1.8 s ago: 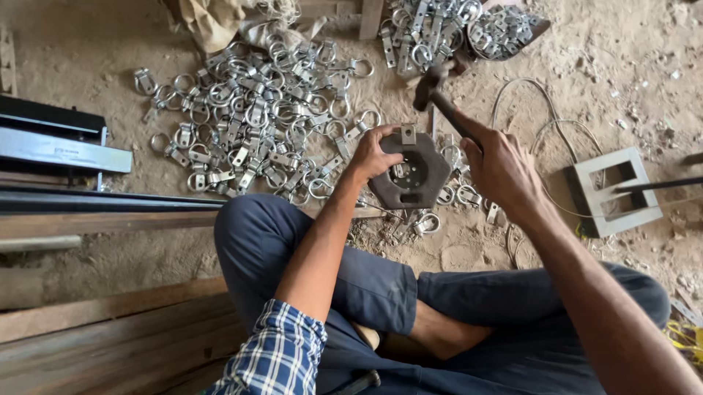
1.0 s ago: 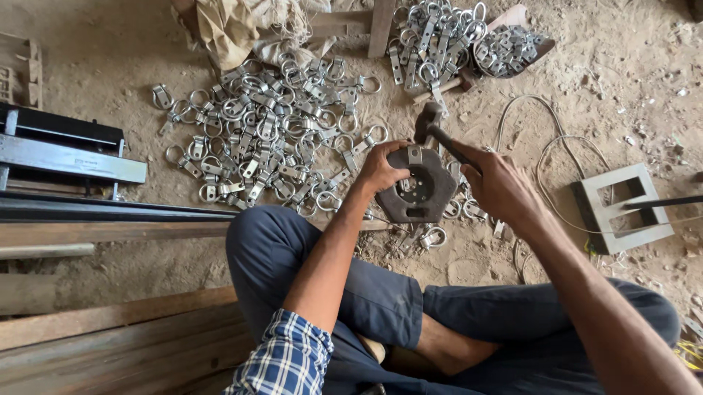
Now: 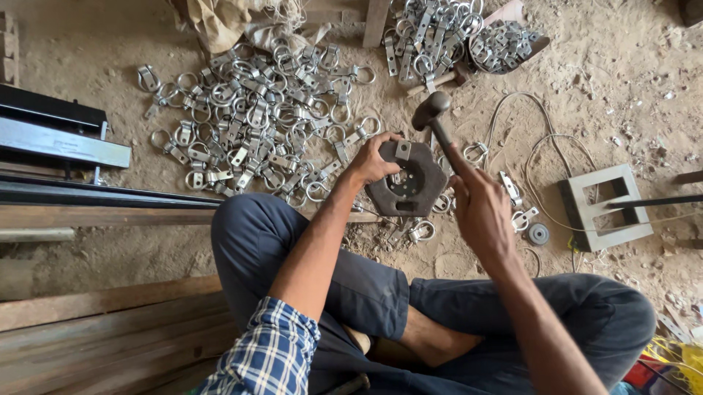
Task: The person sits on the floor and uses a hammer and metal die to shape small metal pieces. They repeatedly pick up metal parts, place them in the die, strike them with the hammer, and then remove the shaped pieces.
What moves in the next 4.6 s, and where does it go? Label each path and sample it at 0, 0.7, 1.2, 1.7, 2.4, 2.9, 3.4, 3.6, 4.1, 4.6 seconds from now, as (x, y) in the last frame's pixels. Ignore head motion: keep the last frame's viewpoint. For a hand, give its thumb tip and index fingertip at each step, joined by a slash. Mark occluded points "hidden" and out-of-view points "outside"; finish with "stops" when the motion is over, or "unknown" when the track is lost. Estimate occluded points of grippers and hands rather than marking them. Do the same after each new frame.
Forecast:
hammer with dark metal handle: (446, 143) (435, 156) (425, 170) (434, 217) (434, 251) stops
silver metal bracket with ring: (403, 149) (402, 150) (392, 134) (381, 117) (439, 225) (444, 232) (444, 236) (445, 231) (439, 222) (444, 225)
left hand: (397, 169)/(401, 145) (397, 168)/(401, 144) (402, 169)/(399, 140) (392, 110)/(392, 108) (435, 231)/(439, 221) (441, 232)/(446, 222) (438, 241)/(445, 224) (438, 238)/(443, 222) (437, 226)/(441, 214) (439, 229)/(441, 215)
right hand: (461, 178)/(456, 149) (450, 198)/(449, 168) (436, 201)/(436, 174) (436, 249)/(441, 217) (441, 242)/(455, 211) (462, 234)/(460, 232) (462, 235)/(454, 223) (460, 243)/(459, 220) (463, 263)/(464, 254) (469, 243)/(459, 235)

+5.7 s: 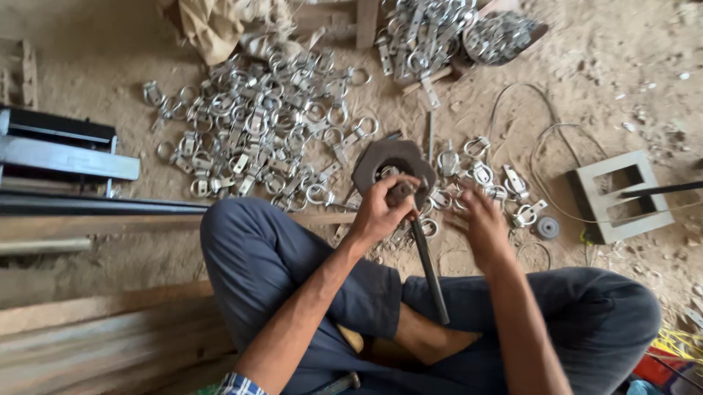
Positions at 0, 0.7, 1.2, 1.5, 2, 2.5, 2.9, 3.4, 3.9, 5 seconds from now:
hammer with dark metal handle: (421, 241) (423, 238) (419, 238) (421, 240) (429, 237) (454, 215) (432, 181) (419, 178) (446, 163) (437, 232)
silver metal bracket with ring: hidden (374, 143) (384, 143) (388, 142) (400, 150) (393, 150) (398, 153) (400, 154) (403, 155) (360, 139)
left hand: (413, 198)/(419, 186) (381, 147)/(386, 144) (394, 146)/(390, 136) (398, 150)/(391, 136) (401, 169)/(392, 139) (394, 170)/(390, 141) (395, 173)/(388, 134) (394, 174)/(373, 123) (395, 174)/(377, 128) (371, 151)/(356, 126)
right hand: (470, 193)/(461, 183) (432, 243)/(413, 251) (426, 244)/(408, 249) (429, 246)/(410, 243) (433, 246)/(422, 251) (451, 239)/(465, 211) (437, 204)/(438, 176) (426, 200)/(424, 171) (450, 191)/(447, 164) (441, 254)/(443, 224)

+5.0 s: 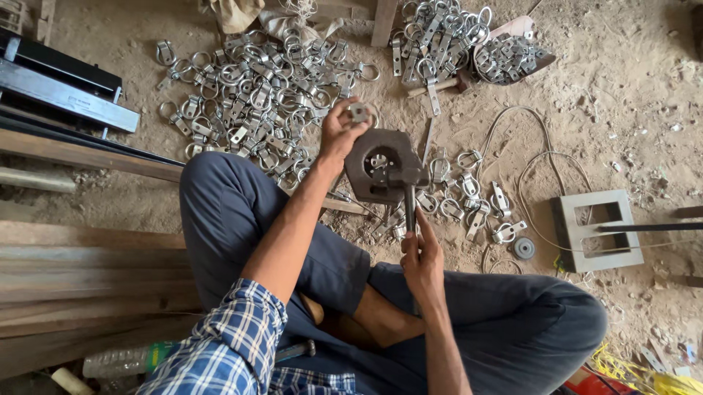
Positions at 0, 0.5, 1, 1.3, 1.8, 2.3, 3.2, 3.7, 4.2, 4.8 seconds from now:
hammer with dark metal handle: (411, 214) (403, 213) (408, 213) (410, 218) (410, 222) (420, 220) (423, 205) (414, 201) (412, 202) (407, 213)
hexagonal iron die block: (382, 166) (382, 166) (382, 166) (382, 166) (384, 165) (377, 161) (382, 153) (375, 152) stops
left hand: (366, 127)/(357, 100) (365, 78)/(352, 68) (395, 103)/(371, 75) (369, 157)/(358, 137) (376, 157)/(364, 135) (374, 159)/(369, 131) (369, 150)/(357, 142) (366, 150)/(360, 141) (372, 156)/(367, 140) (366, 154)/(373, 138)
right hand: (410, 235)/(418, 208) (402, 232)/(411, 206) (408, 232)/(416, 206) (401, 227)/(415, 202) (392, 217)/(395, 205) (405, 226)/(413, 186) (408, 209)/(419, 168) (402, 196)/(409, 172) (398, 204)/(407, 190) (396, 204)/(408, 196)

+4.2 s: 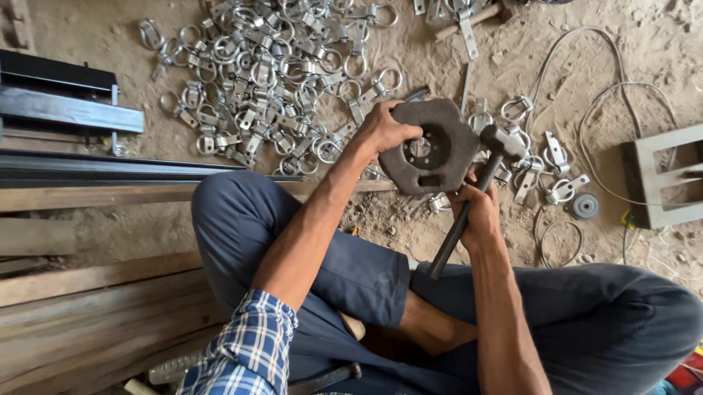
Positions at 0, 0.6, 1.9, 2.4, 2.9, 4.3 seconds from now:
hammer with dark metal handle: (475, 192) (470, 205) (453, 204) (453, 206) (492, 251) (442, 206)
hexagonal iron die block: (428, 147) (424, 144) (423, 145) (421, 146) (427, 150) (418, 136)
left hand: (418, 136)/(407, 113) (410, 138)/(416, 113) (406, 123)/(403, 114) (407, 132)/(402, 117) (423, 130)/(417, 91) (443, 137)/(438, 110)
right hand: (458, 196)/(468, 178) (455, 196)/(468, 184) (442, 197)/(455, 181) (440, 201)/(453, 183) (481, 245)/(487, 221) (428, 212)/(447, 181)

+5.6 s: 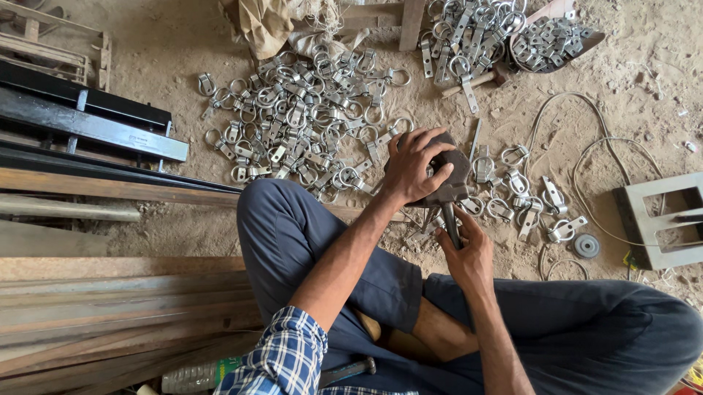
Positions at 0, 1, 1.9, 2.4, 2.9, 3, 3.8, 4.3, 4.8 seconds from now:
hammer with dark metal handle: (451, 227) (452, 230) (442, 251) (455, 236) (468, 223) (466, 220) (460, 215) (455, 218) (458, 212)
left hand: (452, 169)/(448, 149) (452, 170)/(449, 150) (454, 198)/(457, 181) (456, 186)/(448, 180) (461, 182)/(451, 178) (458, 182)/(450, 178) (452, 180)/(444, 178) (450, 180)/(444, 179) (455, 182)/(451, 177)
right hand: (437, 233)/(454, 207) (438, 233)/(456, 208) (489, 199)/(484, 190) (462, 179)/(458, 178) (459, 174)/(476, 162) (457, 171)/(484, 154) (463, 170)/(486, 164) (457, 171)/(462, 165) (462, 159)/(464, 156)

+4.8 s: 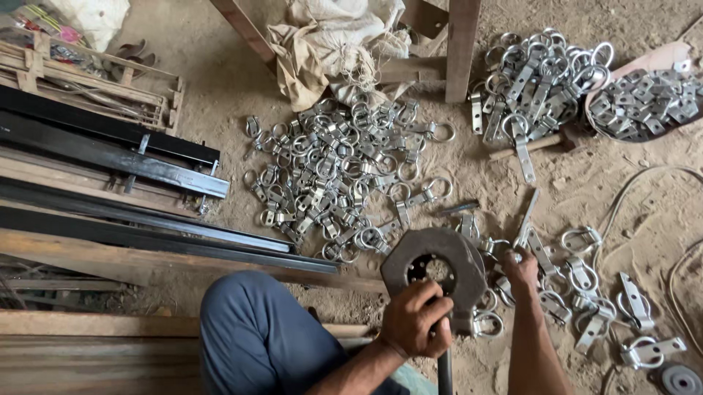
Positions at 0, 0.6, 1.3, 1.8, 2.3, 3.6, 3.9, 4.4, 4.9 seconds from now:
hammer with dark metal handle: (444, 362) (445, 367) (466, 377) (467, 387) (467, 386) (464, 385) (466, 383) stops
left hand: (446, 318)/(446, 306) (446, 319)/(445, 307) (464, 305)/(461, 289) (462, 305)/(456, 294) (464, 306)/(460, 292) (460, 305)/(455, 295) (461, 301)/(456, 293) stops
right hand: (506, 248)/(512, 243) (513, 254)/(519, 250) (501, 311)/(507, 307) (493, 321)/(493, 318) (484, 326)/(483, 324) (468, 326)/(493, 300) (482, 309)/(487, 319) (490, 312)/(495, 328) (491, 307)/(501, 323)

